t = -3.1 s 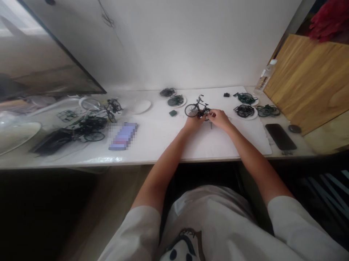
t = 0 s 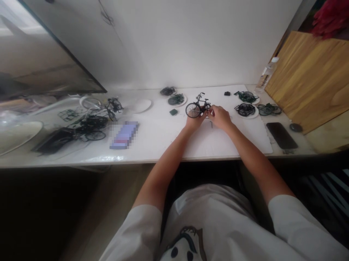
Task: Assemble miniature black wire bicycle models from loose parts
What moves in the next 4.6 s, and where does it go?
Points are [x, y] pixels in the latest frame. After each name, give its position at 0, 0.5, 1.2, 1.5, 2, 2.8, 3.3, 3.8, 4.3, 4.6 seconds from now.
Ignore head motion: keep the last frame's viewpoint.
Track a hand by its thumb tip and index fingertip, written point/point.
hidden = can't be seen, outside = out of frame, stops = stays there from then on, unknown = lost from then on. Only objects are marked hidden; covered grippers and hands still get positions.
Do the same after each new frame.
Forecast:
miniature black wire bicycle: [198, 107] [195, 105] [188, 104] [184, 104] [183, 105] [188, 105] [190, 105] [193, 105] stops
left hand: [206, 112]/[205, 108] [204, 109]/[202, 109] [197, 106]/[195, 106] [193, 105]/[192, 107] [190, 105]/[190, 105] [197, 105]/[195, 106] [195, 104]/[195, 107] [197, 105]/[198, 107] stops
right hand: [209, 112]/[210, 113] [221, 98]/[219, 107] [225, 117]/[224, 114] [223, 114]/[221, 112] [202, 122]/[194, 119] [204, 115]/[203, 117] [209, 108]/[206, 109] [209, 107]/[206, 108] [208, 107]/[206, 108] [206, 107]/[205, 111]

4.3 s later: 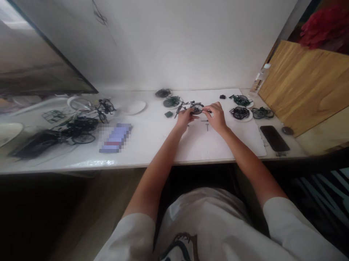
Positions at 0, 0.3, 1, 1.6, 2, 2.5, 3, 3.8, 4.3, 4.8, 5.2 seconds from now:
right hand: [203, 110]/[201, 111] [202, 110]/[200, 113] [204, 111]/[201, 112] [204, 111]/[203, 112] [204, 111]/[203, 112] [206, 112]/[205, 112] [205, 112]/[204, 112] [198, 116]/[200, 114] [198, 117]/[201, 112] stops

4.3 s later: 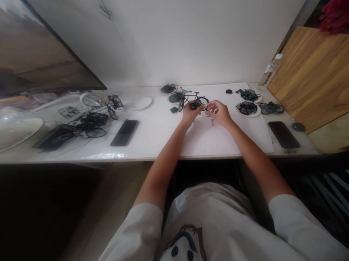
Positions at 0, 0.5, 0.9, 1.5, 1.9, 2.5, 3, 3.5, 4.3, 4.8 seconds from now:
left hand: [206, 106]/[199, 105] [206, 106]/[200, 106] [202, 102]/[199, 106] [201, 101]/[195, 107] [201, 103]/[197, 106] [205, 106]/[199, 106] [205, 105]/[198, 106] [205, 105]/[198, 103] [207, 107]/[199, 104] [208, 108]/[200, 105]
right hand: [203, 112]/[207, 107] [201, 113]/[207, 109] [201, 113]/[208, 110] [212, 109]/[214, 111] [214, 117]/[216, 117] [210, 116]/[210, 116] [211, 107]/[211, 108] [212, 101]/[213, 103] stops

